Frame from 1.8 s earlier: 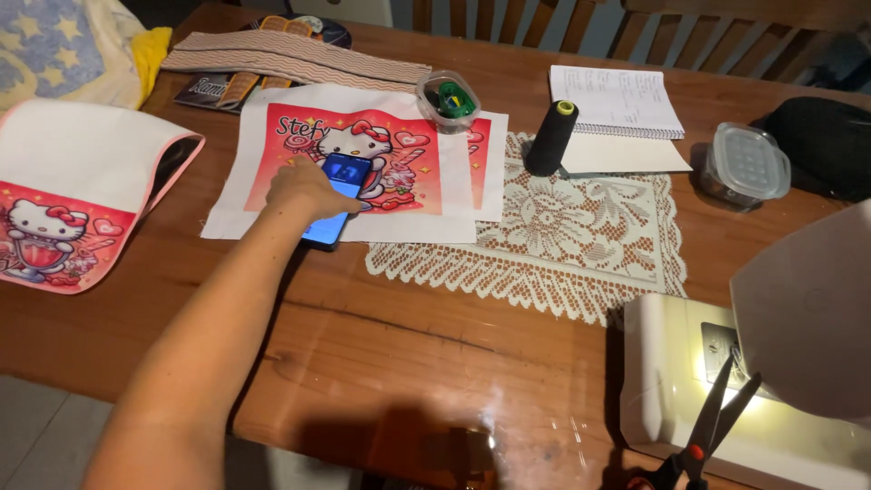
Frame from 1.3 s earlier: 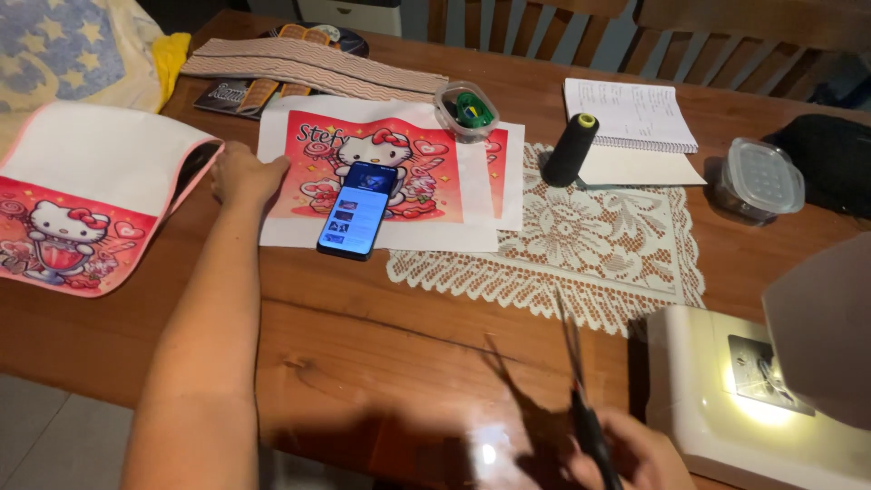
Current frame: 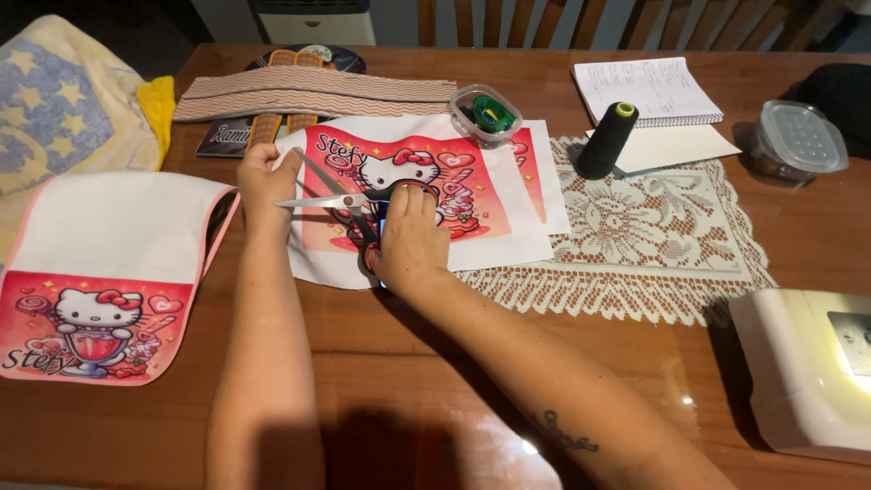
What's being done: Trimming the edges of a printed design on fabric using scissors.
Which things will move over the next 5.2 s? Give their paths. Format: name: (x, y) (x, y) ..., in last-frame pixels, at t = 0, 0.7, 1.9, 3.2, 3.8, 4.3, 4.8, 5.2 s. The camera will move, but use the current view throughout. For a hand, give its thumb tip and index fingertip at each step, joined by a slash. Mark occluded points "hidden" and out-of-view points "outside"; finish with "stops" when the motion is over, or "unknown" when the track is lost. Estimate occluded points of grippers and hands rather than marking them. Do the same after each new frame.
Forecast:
black-handled scissors: (350, 203) (424, 186) (508, 147) (414, 189) (553, 113) (723, 291) outside (707, 361)
Hello Kitty printed fabric sheet: (401, 197) (380, 186) (331, 175) (284, 188) (334, 206) (456, 248) (615, 296) (516, 374)
smartphone with lit screen: (392, 231) (454, 218) (466, 218) (441, 194) (469, 198) stops
left hand: (300, 147)/(291, 148) (266, 130)/(254, 128) (199, 127)/(181, 129) (130, 119)/(108, 115) unknown
right hand: (372, 256)/(402, 193) (445, 234)/(471, 183) (505, 173)/(516, 154) (432, 232)/(452, 183) (510, 149)/(545, 139) (669, 371)/(658, 333) (820, 367)/(852, 321) (679, 402)/(678, 357)

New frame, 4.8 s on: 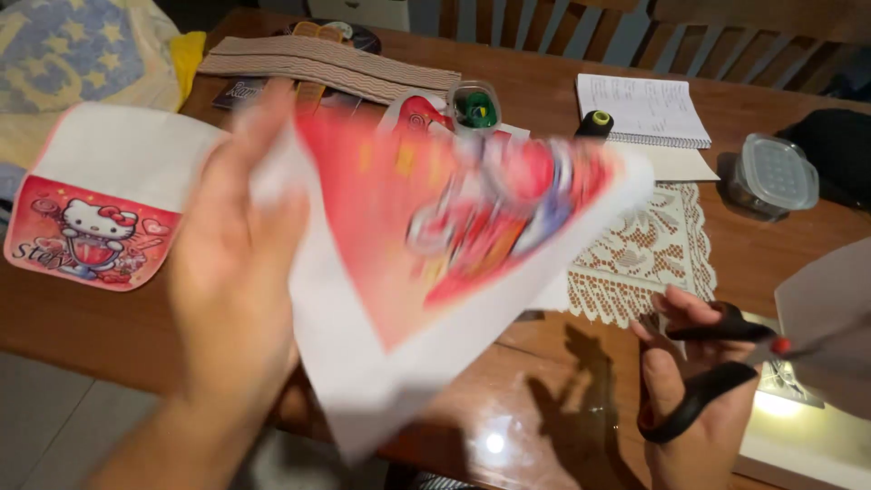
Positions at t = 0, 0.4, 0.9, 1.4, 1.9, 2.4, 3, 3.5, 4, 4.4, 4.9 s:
black-handled scissors: (772, 347) (588, 345) (626, 359) (616, 388) (592, 382) (644, 398) (661, 407) (640, 417) (592, 386) (588, 394) (601, 397)
Hello Kitty printed fabric sheet: (442, 238) (435, 338) (449, 332) (452, 342) (462, 335) (459, 327) (480, 315) (493, 312) stops
left hand: (298, 191)/(267, 106) (319, 373)/(324, 335) (398, 285)/(411, 275) (414, 281)/(396, 258) (485, 245)/(538, 214) (532, 369)/(554, 318) (557, 348)/(561, 302) (359, 357)/(332, 324) (357, 352)/(330, 312) (327, 334)/(326, 310) (329, 332)/(321, 317)
right hand: (655, 351)/(694, 316) (553, 375)/(568, 340) (589, 409)/(601, 381) (584, 424)/(598, 400) (566, 429)/(597, 390) (592, 421)/(612, 381) (618, 449)/(622, 409) (603, 463)/(601, 429) (556, 432)/(565, 401) (549, 429)/(563, 388) (563, 431)/(585, 394)

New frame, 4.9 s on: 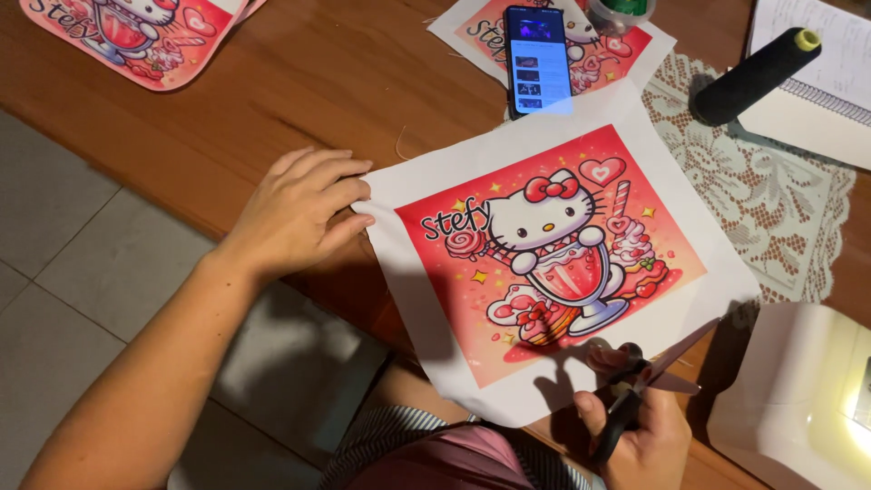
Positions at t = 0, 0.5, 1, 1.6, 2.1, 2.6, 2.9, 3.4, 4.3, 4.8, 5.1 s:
black-handled scissors: (640, 378) (670, 420) outside (505, 487) (504, 484) (501, 477) (502, 481) (499, 479) (487, 447) (481, 431) (470, 415)
Hello Kitty printed fabric sheet: (548, 252) (552, 255) (548, 257) (540, 269) (544, 268) (545, 266) (544, 266) (543, 265) (542, 253) stops
left hand: (369, 219)/(362, 199) (424, 375)/(377, 409) (458, 423)/(450, 434) (471, 437)/(477, 446) (473, 435)/(477, 442) (472, 437)/(477, 445) (474, 439)/(478, 444) (473, 440)/(471, 454) (469, 431)/(470, 441) (467, 430)/(461, 414) (461, 428)/(469, 416)
right hand: (584, 397)/(621, 369) (599, 441)/(609, 436) outside outside outside outside outside outside outside outside (449, 487)/outside

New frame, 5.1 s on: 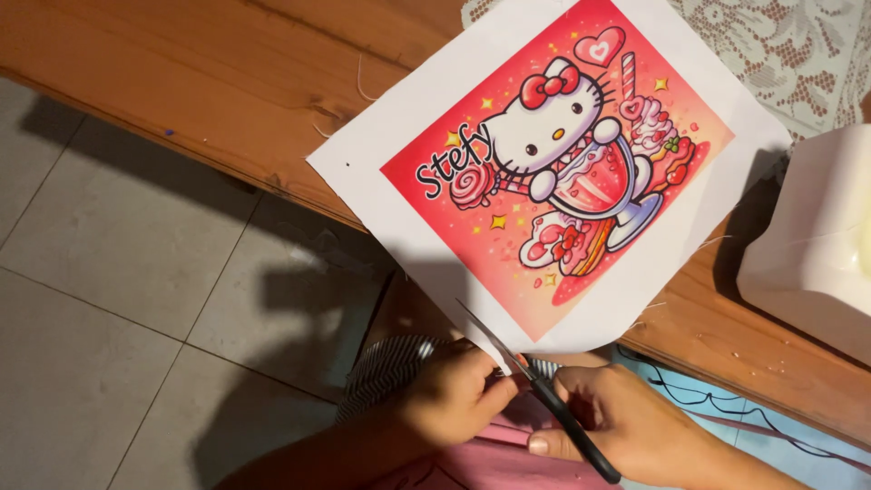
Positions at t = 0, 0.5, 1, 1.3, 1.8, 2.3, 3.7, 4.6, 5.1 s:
black-handled scissors: (523, 365) (509, 352) (493, 336) (482, 324) (469, 311) (465, 296) (431, 263) (450, 378) (430, 382)
Hello Kitty printed fabric sheet: (558, 166) (555, 165) (551, 163) (557, 168) (512, 111) (584, 196) (596, 209) (576, 224) (577, 240)
left hand: (517, 380)/(519, 364) (508, 372)/(488, 376) (502, 367)/(512, 354) (513, 363)/(512, 353) (490, 344)/(434, 326) (517, 380)/(508, 386) (532, 412)/(526, 411) (591, 424)/(578, 410) (598, 426)/(599, 384)
right hand: (528, 444)/(571, 428) (515, 427)/(569, 415) (500, 406)/(508, 402) (476, 407)/(478, 386) (467, 394)/(521, 388) (463, 377)/(521, 371) (420, 342)/(494, 334) (478, 446)/(532, 417) (465, 456)/(521, 415)

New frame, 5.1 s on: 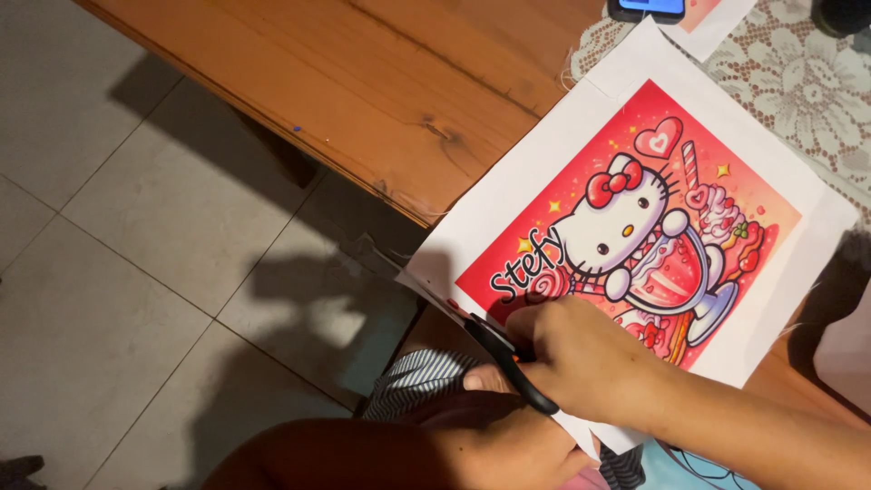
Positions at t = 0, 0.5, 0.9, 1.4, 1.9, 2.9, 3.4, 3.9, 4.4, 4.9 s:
black-handled scissors: (456, 309) (448, 314) (647, 157) (403, 139) (449, 99) (567, 286) (569, 324) (582, 344) (622, 368) (566, 363)
Hello Kitty printed fabric sheet: (629, 256) (632, 257) (628, 245) (482, 168) (477, 154) (535, 166) (465, 129) (464, 118) (515, 100) (551, 57)
left hand: (593, 445)/(607, 406) (579, 456)/(573, 432) (361, 243)/(374, 239) (383, 293)/(378, 273) unknown
right hand: (466, 385)/(531, 373) (464, 392)/(513, 370) (649, 243)/(698, 188) (437, 182)/(463, 123) (485, 164)/(514, 121) (574, 312)/(589, 247) (583, 335)/(589, 294) (637, 380)/(579, 325) (684, 338)/(644, 345) (598, 346)/(611, 340)

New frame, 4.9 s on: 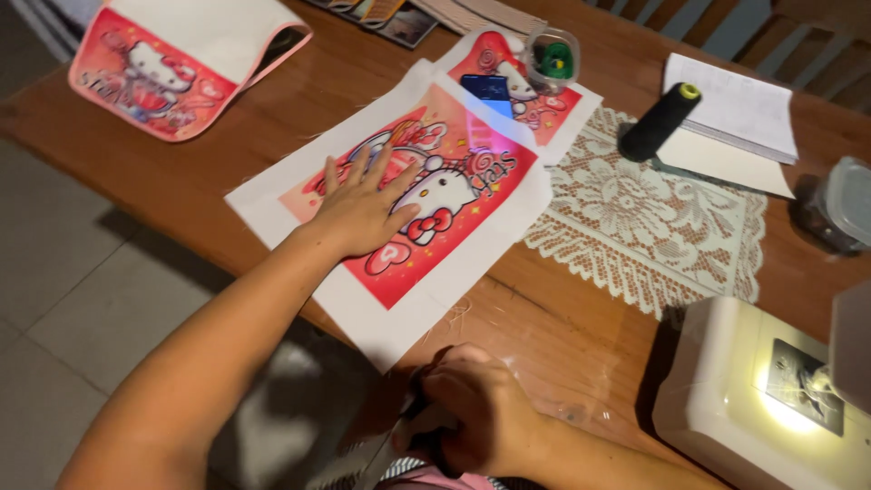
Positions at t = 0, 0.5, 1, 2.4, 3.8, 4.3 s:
black-handled scissors: (395, 436) (498, 290) (474, 452) (453, 445) (455, 446) (448, 440)
Hello Kitty printed fabric sheet: (401, 193) (401, 200) (389, 220) (380, 249) stops
left hand: (417, 203)/(417, 163) (323, 304)/(311, 353) (379, 373)/(384, 396) (410, 418)/(418, 423) stops
right hand: (422, 418)/(434, 412) (457, 360)/(458, 330) outside outside outside outside

